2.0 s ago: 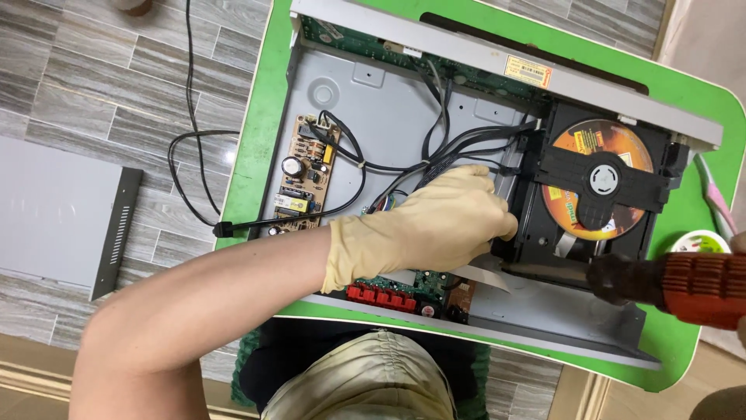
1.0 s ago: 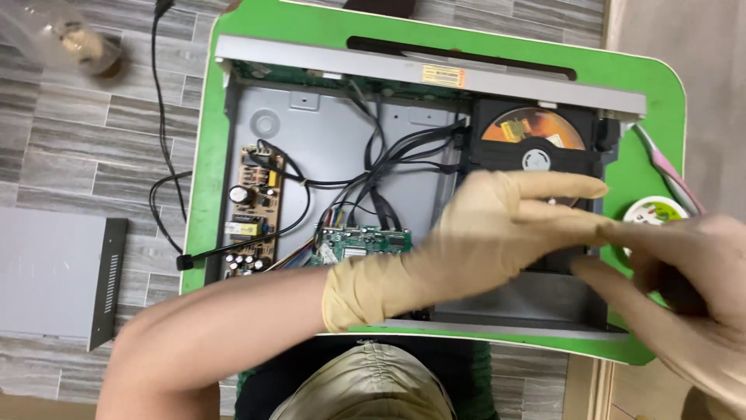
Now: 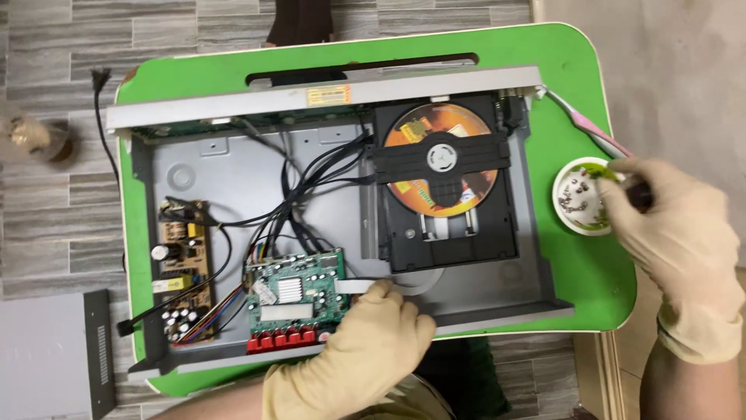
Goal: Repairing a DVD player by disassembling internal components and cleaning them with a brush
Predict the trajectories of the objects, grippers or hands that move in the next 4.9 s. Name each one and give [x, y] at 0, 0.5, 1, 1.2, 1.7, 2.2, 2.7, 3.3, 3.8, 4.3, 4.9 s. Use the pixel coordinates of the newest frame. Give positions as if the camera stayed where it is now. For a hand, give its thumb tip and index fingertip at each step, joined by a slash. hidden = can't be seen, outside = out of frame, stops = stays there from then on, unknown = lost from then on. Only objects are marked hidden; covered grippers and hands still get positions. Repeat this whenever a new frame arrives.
red and black screwdriver: [636, 191] [662, 262] [670, 233] [660, 123] [613, 111] [611, 111] [591, 125] [596, 123] [592, 132] [563, 148] [573, 173]
left hand: [410, 331]/[408, 328] [386, 340]/[380, 340] [431, 358]/[418, 312] [437, 353]/[454, 281] [433, 318]/[458, 272] [431, 322]/[460, 271] [429, 332]/[459, 271] [431, 323]/[459, 272] [462, 363]/[463, 289] [521, 179]/[558, 113] [561, 201]/[591, 142]
right hand: [613, 186]/[623, 167] [718, 219]/[676, 241] [724, 200]/[713, 216] outside/[708, 82] [677, 61]/[667, 56] [645, 84]/[646, 70] [542, 135]/[596, 88] [601, 113]/[637, 75] [584, 120]/[627, 102] [575, 187]/[583, 117] [586, 216]/[602, 148]

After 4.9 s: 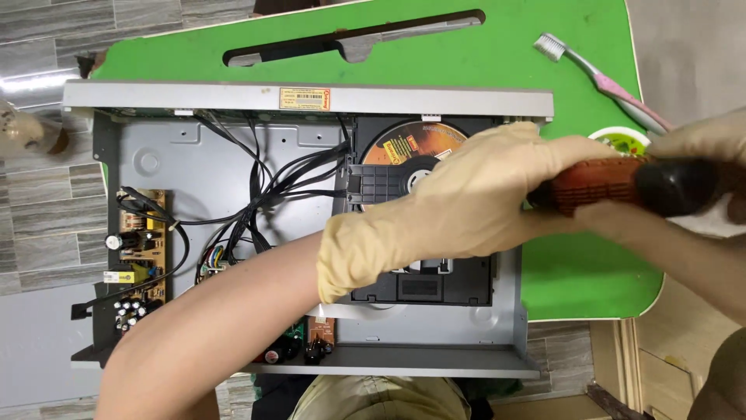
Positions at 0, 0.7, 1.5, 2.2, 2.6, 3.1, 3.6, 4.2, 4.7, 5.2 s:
red and black screwdriver: [589, 189] [607, 177] [606, 183] [605, 183] [599, 188] [605, 189] [608, 170] [632, 160] [619, 163] [603, 198]
left hand: [567, 226]/[609, 160] [578, 221]/[615, 158] [574, 226]/[615, 151] [579, 227]/[628, 167] [588, 233]/[630, 170] [581, 233]/[608, 176] [592, 219]/[591, 160] [571, 205]/[601, 145] [593, 219]/[597, 166] [584, 241]/[583, 194]
right hand: [606, 239]/[635, 151] [618, 203]/[639, 158] [639, 217]/[665, 124] [642, 215]/[697, 116] [618, 235]/[699, 106] [634, 204]/[706, 135] [667, 176]/[740, 106] [702, 154]/[740, 72] [603, 159]/[719, 78] [628, 238]/[689, 123]

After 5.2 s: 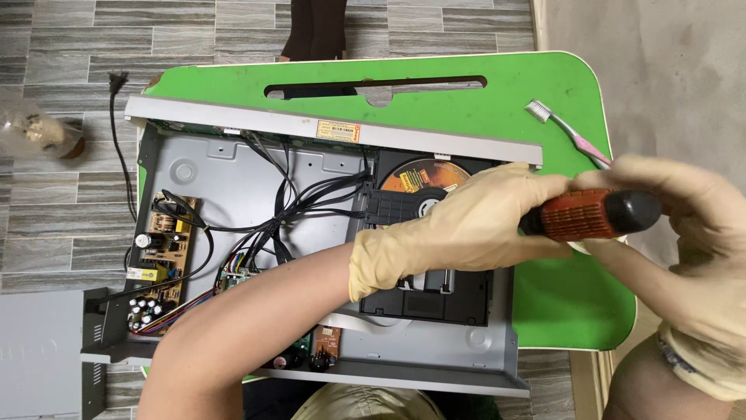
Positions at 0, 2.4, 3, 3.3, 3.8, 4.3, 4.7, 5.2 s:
red and black screwdriver: [571, 217] [622, 306] [567, 282] [566, 279] [549, 285] [534, 279] [539, 275] [534, 288]
left hand: [558, 252]/[556, 216] [492, 256]/[495, 254] [381, 339]/[402, 297] [393, 345]/[400, 308] [407, 366]/[397, 313] [407, 362]/[394, 309] stops
right hand: [590, 249]/[625, 162] [691, 324]/[701, 320] [618, 294]/[665, 281] [619, 289]/[668, 274] [580, 293]/[614, 296] [559, 329]/[602, 322] [589, 283]/[601, 272] [606, 299]/[568, 308]

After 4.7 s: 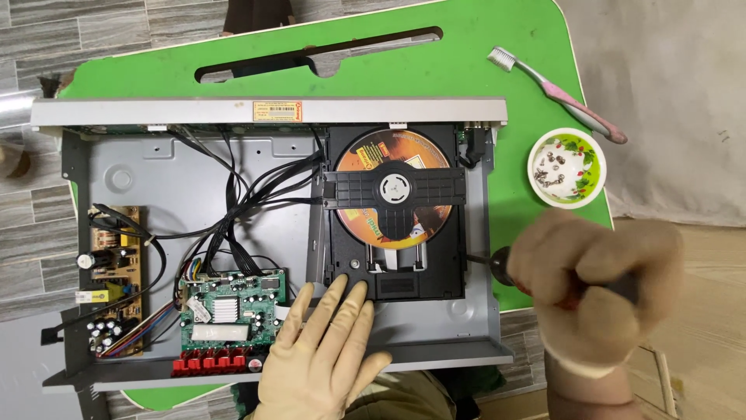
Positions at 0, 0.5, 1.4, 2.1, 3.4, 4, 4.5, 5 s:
red and black screwdriver: [519, 271] [515, 284] [518, 272] [536, 263] [544, 270] [569, 279] [565, 279] [579, 265]
left hand: [391, 355]/[369, 303] [393, 355]/[371, 304] [393, 356]/[369, 305] [393, 359]/[371, 307] [508, 300]/[549, 251] [536, 307]/[571, 255] [541, 304]/[582, 254] [535, 295]/[569, 243]
right hand: [579, 278]/[594, 264] [599, 297]/[556, 304] [558, 315]/[552, 246] [600, 256]/[570, 225] [567, 311]/[589, 246] [593, 317]/[630, 250] [586, 313]/[619, 297] [604, 325]/[639, 212]

